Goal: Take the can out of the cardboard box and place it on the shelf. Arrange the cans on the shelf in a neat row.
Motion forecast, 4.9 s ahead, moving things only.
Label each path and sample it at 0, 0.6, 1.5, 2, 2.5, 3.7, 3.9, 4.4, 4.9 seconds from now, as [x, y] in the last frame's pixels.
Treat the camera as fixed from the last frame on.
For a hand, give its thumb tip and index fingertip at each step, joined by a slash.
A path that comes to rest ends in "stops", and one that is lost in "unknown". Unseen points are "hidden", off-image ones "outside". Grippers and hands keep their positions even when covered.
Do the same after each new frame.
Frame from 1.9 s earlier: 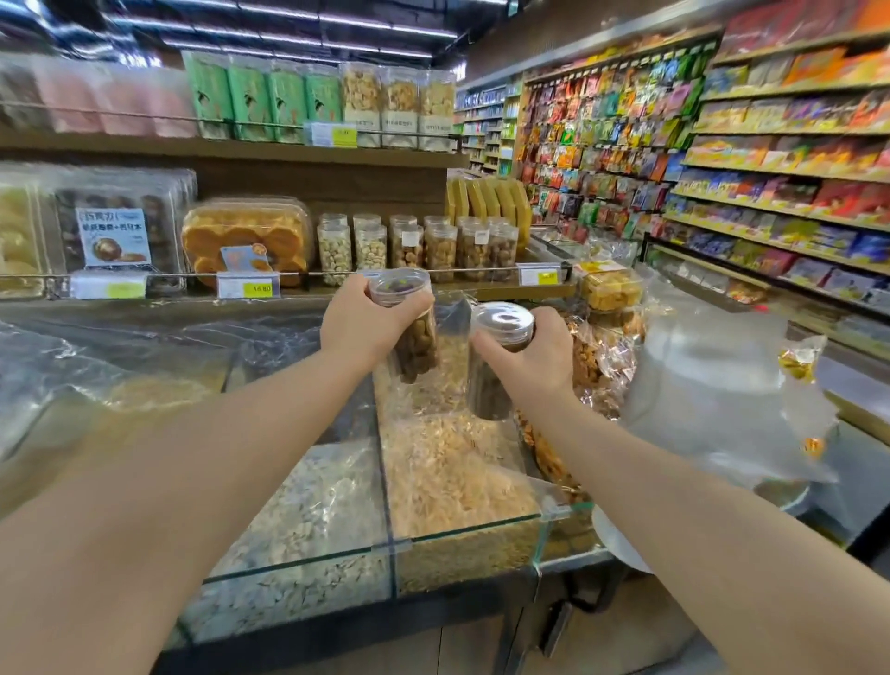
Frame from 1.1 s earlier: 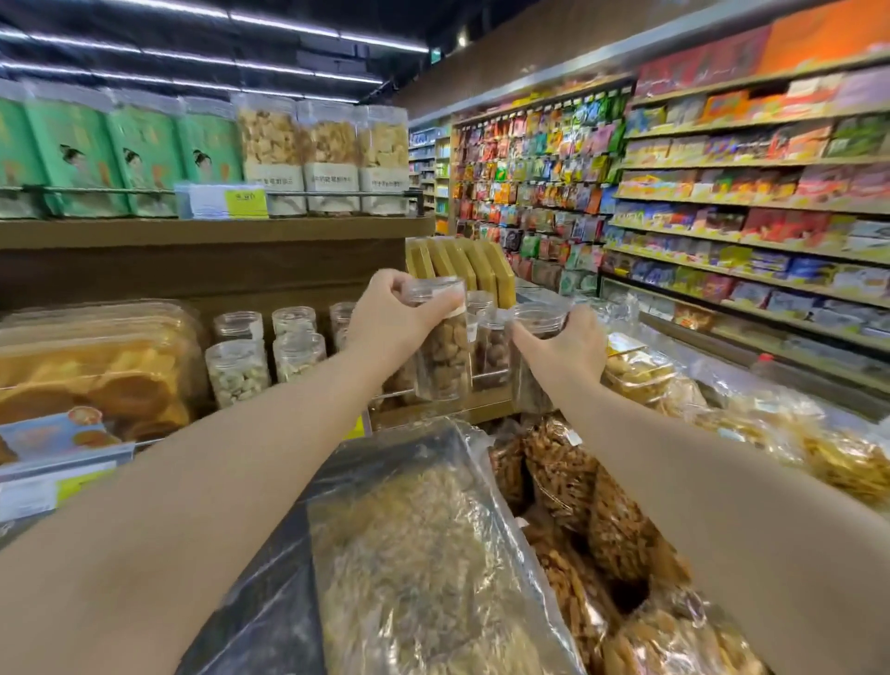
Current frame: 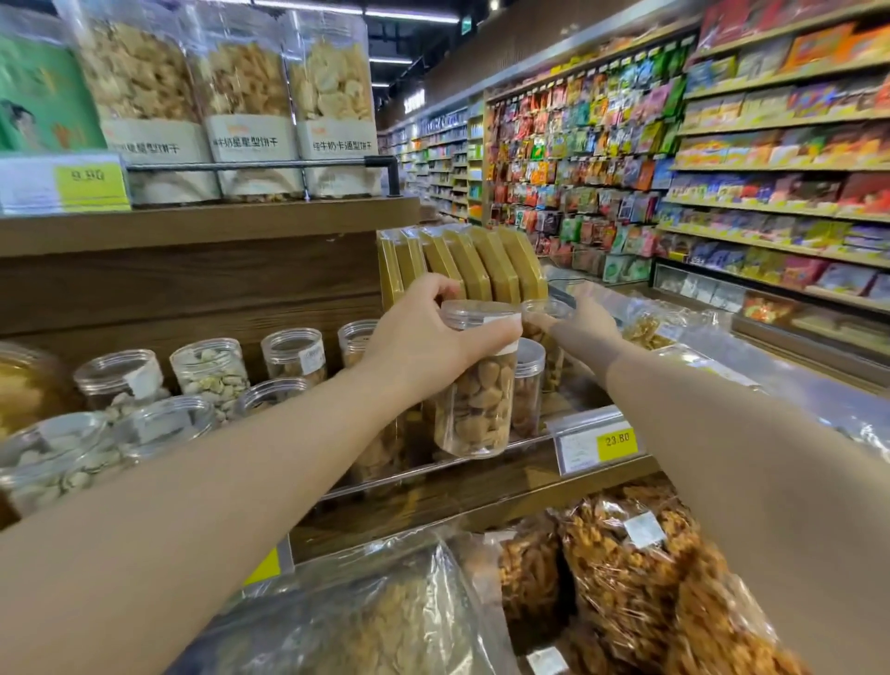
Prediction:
clear jar of tan nuts: [478, 383] [568, 373] [565, 377] [563, 363] stops
clear jar of brown nuts: [544, 341] hidden hidden [540, 320] stops
clear jar of pistachios: [58, 466] [58, 466] [58, 466] [58, 466] [58, 466] [71, 510] [71, 512] [77, 507] [59, 509]
clear jar of pistachios: [122, 383] [122, 383] [122, 383] [122, 383] [122, 383] [122, 383] [115, 382] [95, 379] [91, 383]
left hand: [517, 313]/[466, 280] [611, 301]/[563, 266] [647, 340]/[543, 324] [396, 305]/[343, 316] outside outside/[21, 448] outside/[19, 451] [1, 464]/[31, 457] [12, 482]/outside
right hand: [530, 310]/[577, 296] [687, 463]/[661, 449] [705, 471]/[669, 449] [639, 399]/[641, 393] [271, 455]/[284, 412] [105, 362]/[105, 339] [103, 383]/[99, 370] [119, 384]/[117, 359] [158, 341]/[156, 306]

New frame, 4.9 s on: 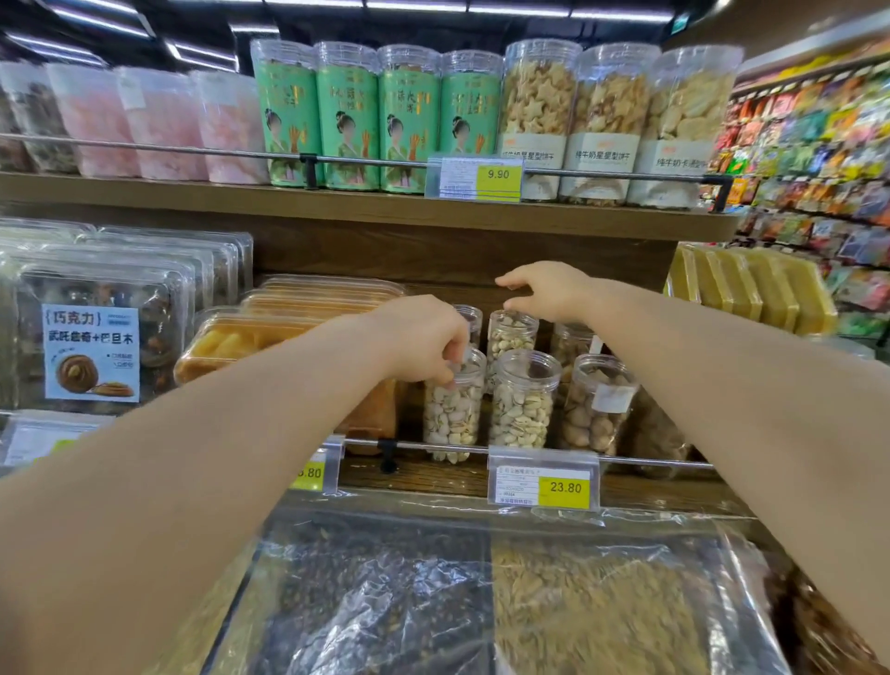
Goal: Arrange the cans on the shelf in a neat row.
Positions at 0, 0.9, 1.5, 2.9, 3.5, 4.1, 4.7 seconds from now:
clear jar of round nuts: [573, 342] [573, 342] [573, 342] [577, 341] [602, 329] stops
left hand: [459, 381]/[458, 366] [485, 383]/[482, 354] [486, 380]/[484, 347] [488, 383]/[483, 349] [478, 390]/[495, 364] [485, 387]/[493, 361] [463, 387]/[479, 363]
right hand: [502, 303]/[495, 276] [523, 339]/[520, 323] [515, 331]/[514, 316] [570, 335]/[575, 322] [545, 368]/[534, 363] [553, 372]/[534, 360] [552, 374]/[537, 365]

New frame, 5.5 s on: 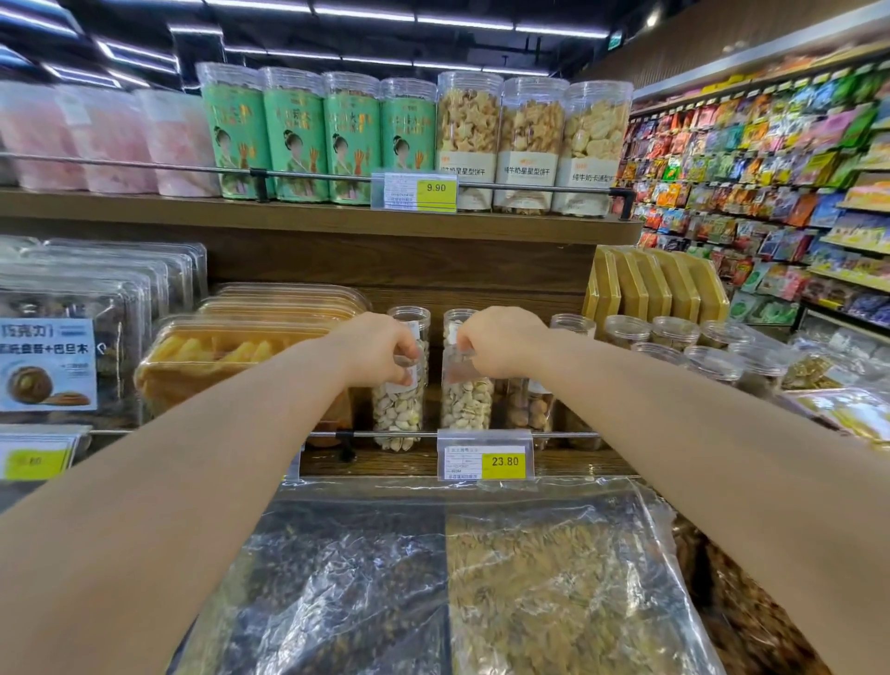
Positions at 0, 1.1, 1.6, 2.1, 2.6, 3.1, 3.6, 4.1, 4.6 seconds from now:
clear jar of pistachios: [398, 399] [398, 400] [394, 358] stops
clear jar of almonds: [581, 427] [581, 427] [581, 427] [581, 427] [581, 427] [581, 427] [581, 427] [587, 396] [589, 392]
clear jar of almonds: [572, 327] [572, 327] [572, 327] [572, 343] [563, 339] [560, 341] [569, 332] stops
left hand: [414, 375]/[420, 349] [419, 379]/[421, 346] [488, 376]/[495, 348] [533, 372]/[530, 333] [554, 371]/[548, 359] stops
right hand: [464, 359]/[465, 352] [471, 377]/[446, 346] [552, 375]/[528, 349] [581, 339]/[561, 315] [559, 333]/[562, 320] [563, 329]/[565, 320] [582, 339]/[570, 323] [582, 359]/[586, 355] [587, 372]/[579, 347]

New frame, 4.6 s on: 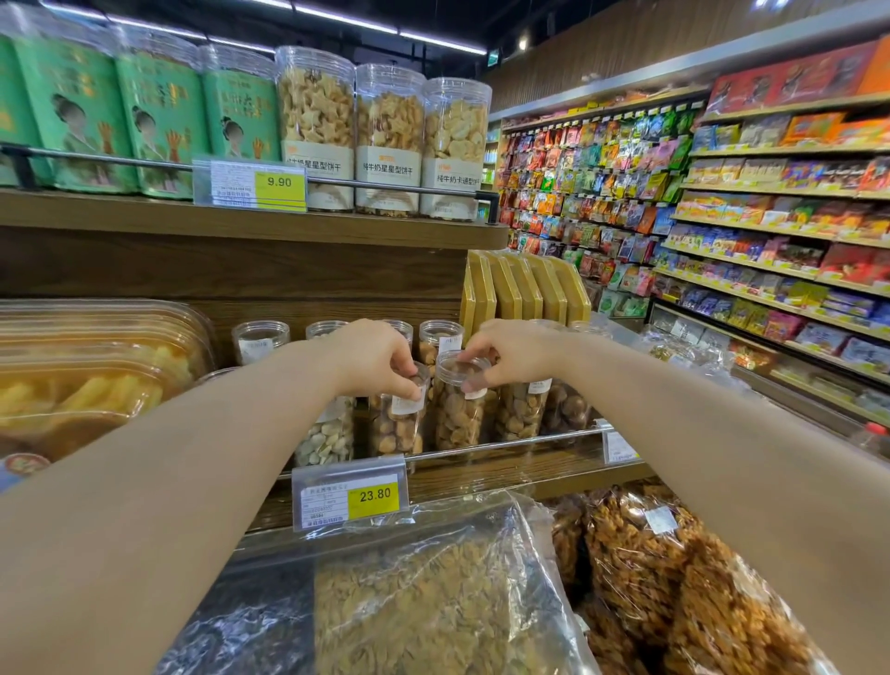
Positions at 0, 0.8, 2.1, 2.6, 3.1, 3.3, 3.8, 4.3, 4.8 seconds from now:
clear jar of almonds: hidden [500, 346] [492, 350] [493, 352] [493, 349] [492, 353] [491, 348] [499, 327] [499, 327]
left hand: [424, 390]/[420, 370] [456, 385]/[455, 350] [484, 378]/[483, 370] [484, 378]/[483, 367] [484, 377]/[483, 369] [485, 377]/[483, 368] [484, 378]/[483, 368] [487, 378]/[483, 369] [562, 380]/[547, 353]
right hand: [458, 385]/[452, 358] [509, 338]/[490, 308] [477, 338]/[498, 331] [485, 326]/[497, 330] [480, 332]/[496, 331] [468, 324]/[504, 326] [473, 330]/[490, 331] [557, 330]/[553, 321] [563, 321]/[559, 323]

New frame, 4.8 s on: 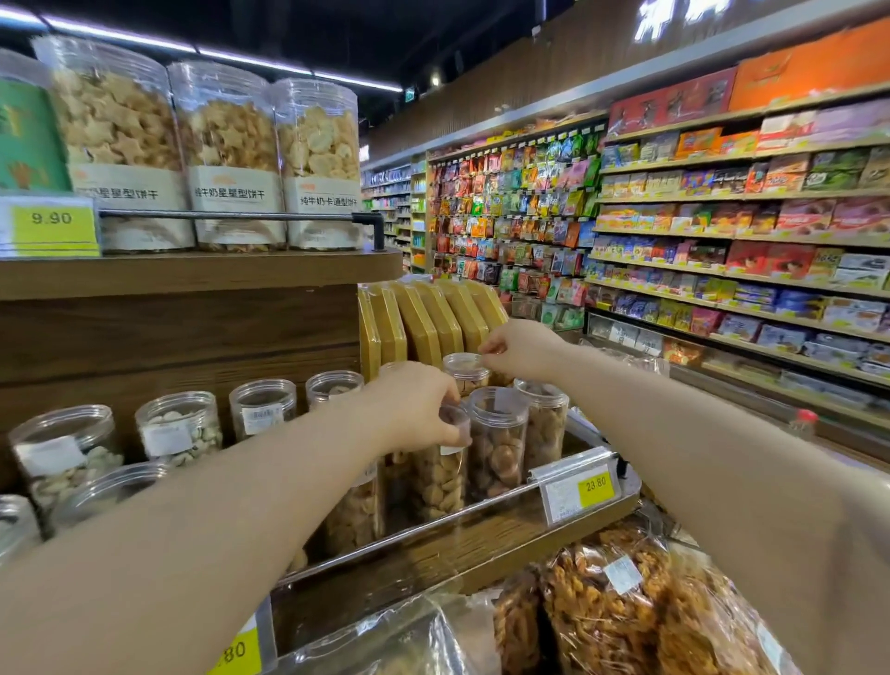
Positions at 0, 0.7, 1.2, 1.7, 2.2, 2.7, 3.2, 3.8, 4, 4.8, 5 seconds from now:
left hand: [479, 434]/[462, 399] [465, 433]/[463, 397] [463, 442]/[456, 408] [449, 433]/[451, 403] [450, 434]/[451, 402] [461, 427]/[450, 411] [465, 427]/[451, 413] [464, 427]/[451, 410] [466, 426]/[452, 408] [454, 430]/[452, 407] [457, 432]/[454, 406]
right hand: [481, 356]/[478, 357] [440, 359]/[464, 361] [436, 372]/[459, 367] [446, 365]/[463, 365] [442, 370]/[458, 365] [516, 351]/[512, 344] [484, 348]/[495, 347] [495, 348]/[503, 346] [497, 364]/[488, 357] [531, 430]/[471, 384] [516, 422]/[475, 385]

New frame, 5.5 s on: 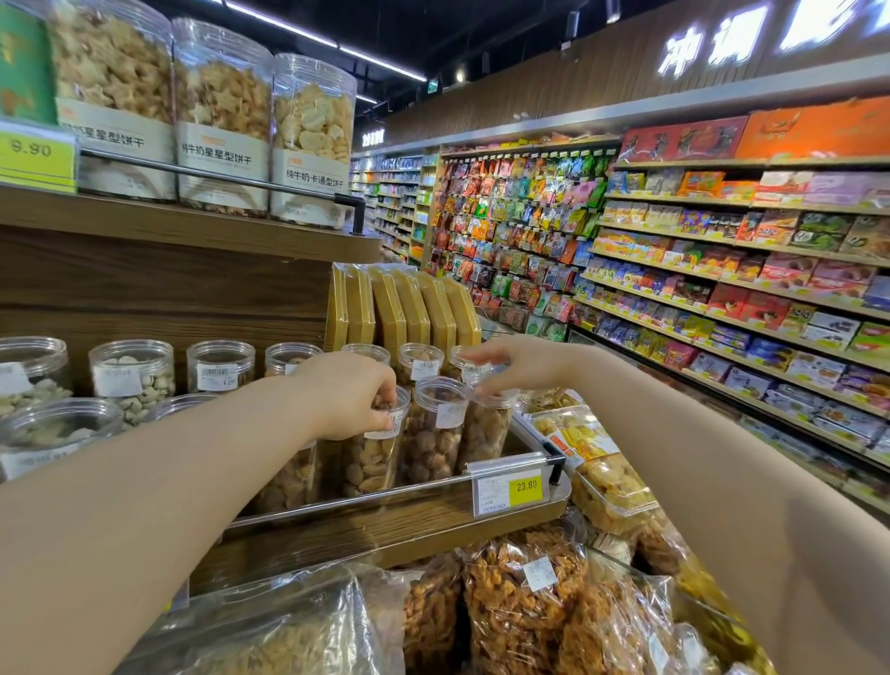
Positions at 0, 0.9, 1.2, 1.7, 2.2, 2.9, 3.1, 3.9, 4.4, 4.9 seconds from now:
clear jar of pistachios: [56, 434] [56, 434] [56, 434] [56, 434] [56, 434] [34, 483] [46, 470] [53, 448] [46, 433] [32, 458]
clear jar of round nuts: [181, 406] [181, 406] [181, 406] [181, 406] [181, 406] [181, 406] [181, 406] [181, 406] [181, 406] [186, 462]
clear jar of almonds: [289, 480] [289, 480] [289, 480] [289, 480] [289, 480] [289, 480] [289, 480] [289, 480] [289, 480] [282, 448]
left hand: [401, 413]/[401, 390] [398, 415]/[402, 392] [399, 413]/[402, 390] [367, 384]/[378, 342] outside outside outside outside outside [193, 598]/[216, 494]
right hand: [468, 390]/[455, 353] [509, 413]/[486, 377] [497, 409]/[486, 378] [480, 379]/[474, 334] [188, 465]/[195, 420] outside outside/[20, 489] outside/[41, 462] [46, 523]/[84, 442] [239, 543]/[273, 470]

